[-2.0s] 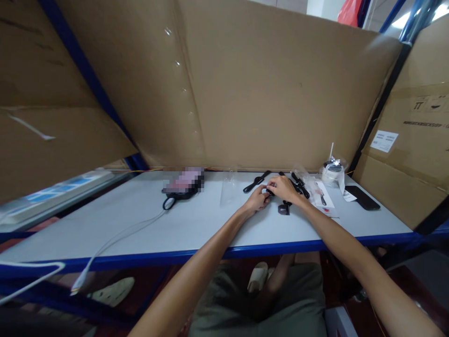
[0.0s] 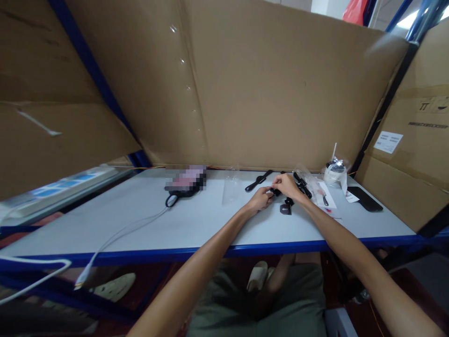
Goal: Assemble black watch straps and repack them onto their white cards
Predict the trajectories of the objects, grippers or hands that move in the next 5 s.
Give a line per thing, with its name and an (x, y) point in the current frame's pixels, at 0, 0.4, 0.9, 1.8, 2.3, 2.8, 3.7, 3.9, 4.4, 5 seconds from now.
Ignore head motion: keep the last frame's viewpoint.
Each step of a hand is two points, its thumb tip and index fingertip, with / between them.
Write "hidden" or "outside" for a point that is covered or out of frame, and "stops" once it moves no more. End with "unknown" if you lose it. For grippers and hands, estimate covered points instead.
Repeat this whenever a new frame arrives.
right hand: (273, 185)/(272, 186) (274, 181)/(271, 183) (273, 187)/(272, 185) (275, 186)/(272, 185) (277, 187)/(273, 185) (272, 185)/(277, 192) (274, 181)/(279, 190) (274, 181)/(280, 190) (275, 180)/(280, 189) (278, 185)/(272, 183)

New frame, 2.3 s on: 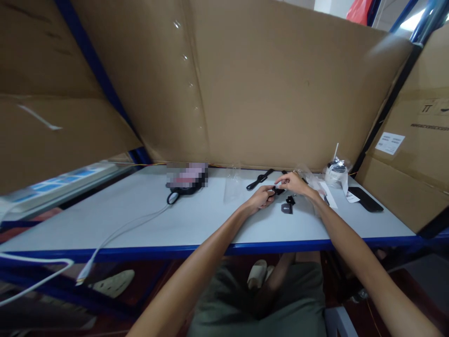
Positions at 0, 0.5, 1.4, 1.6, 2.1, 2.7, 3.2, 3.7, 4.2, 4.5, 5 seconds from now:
right hand: (279, 187)/(274, 184) (274, 184)/(278, 191) (275, 180)/(280, 189) (276, 180)/(281, 189) (277, 179)/(281, 188) (279, 184)/(274, 182) (277, 183)/(278, 186) (274, 182)/(278, 190) stops

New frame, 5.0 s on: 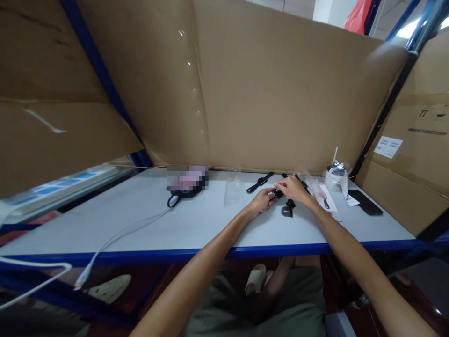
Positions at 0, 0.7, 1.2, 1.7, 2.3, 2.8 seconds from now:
black watch strap: (276, 194) (276, 194) (276, 195) (276, 191) (273, 182) (274, 185)
left hand: (277, 195)/(281, 192) (277, 195)/(280, 193) (276, 195)/(281, 193) (277, 192)/(279, 191) (275, 185)/(273, 190) (274, 186)/(273, 193)
right hand: (274, 183)/(282, 193) (273, 185)/(281, 194) (272, 186)/(282, 194) (277, 178)/(279, 187) stops

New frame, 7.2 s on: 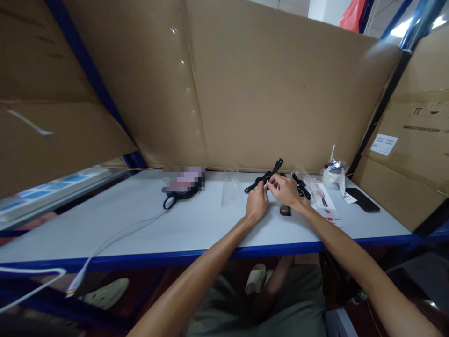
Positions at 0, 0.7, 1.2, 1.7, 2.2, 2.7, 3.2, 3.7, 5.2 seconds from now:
black watch strap: (269, 180) (270, 181) (271, 182) (269, 180) (260, 176) (285, 171) (283, 175) (280, 178) (280, 178)
black watch strap: (257, 182) (257, 182) (257, 182) (257, 182) (257, 182) (257, 182) (257, 182) (257, 182) (247, 207)
left hand: (265, 186)/(268, 188) (267, 188)/(269, 189) (267, 188)/(268, 191) (266, 185)/(268, 192) (261, 177)/(263, 184) (267, 180)/(271, 186) (269, 183)/(271, 188) (267, 198)/(273, 193) (251, 206)/(250, 204)
right hand: (269, 183)/(270, 185) (270, 181)/(270, 184) (271, 182)/(270, 184) (270, 179)/(269, 188) (259, 191)/(261, 194) (283, 177)/(285, 182) unknown

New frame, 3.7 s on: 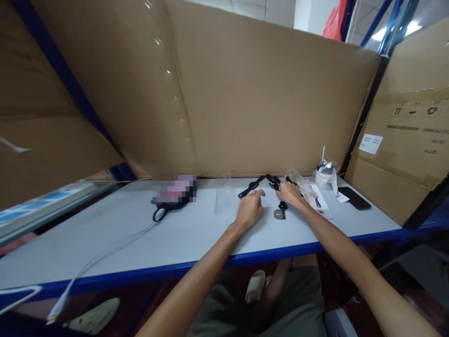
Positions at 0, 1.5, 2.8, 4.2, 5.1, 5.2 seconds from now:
black watch strap: (253, 185) (246, 213) (257, 189) (259, 189) (256, 190) (255, 190)
small gray metal plate: (279, 214) (273, 216) (265, 190) (259, 189) (255, 189) (254, 188)
small black plastic clip: (283, 206) (283, 206) (283, 206) (283, 206) (271, 201) (268, 197)
left hand: (261, 202)/(266, 197) (244, 212)/(243, 210) (255, 186)/(256, 197) stops
right hand: (278, 191)/(281, 190) (278, 218)/(272, 212) (264, 187)/(270, 191) (271, 191)/(274, 194) (270, 204)/(279, 202) (266, 196)/(275, 197)

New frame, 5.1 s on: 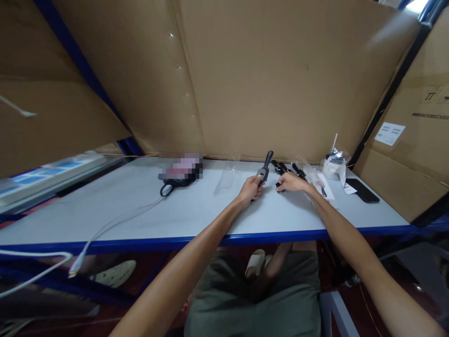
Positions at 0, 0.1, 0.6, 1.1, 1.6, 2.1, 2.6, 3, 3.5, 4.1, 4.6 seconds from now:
small black plastic clip: (279, 185) (276, 181) (268, 176) (265, 177) (264, 178) (264, 177) (265, 176) (265, 175) (265, 175) (265, 175) (260, 172)
right hand: (275, 190)/(284, 188) (272, 182)/(281, 183) (267, 174)/(275, 177) (264, 174)/(269, 177) (265, 174)/(269, 178) (263, 173)/(270, 178) (264, 174)/(269, 178) (263, 174)/(270, 179) (268, 168)/(272, 177) (294, 187)/(292, 188) (289, 182)/(291, 184)

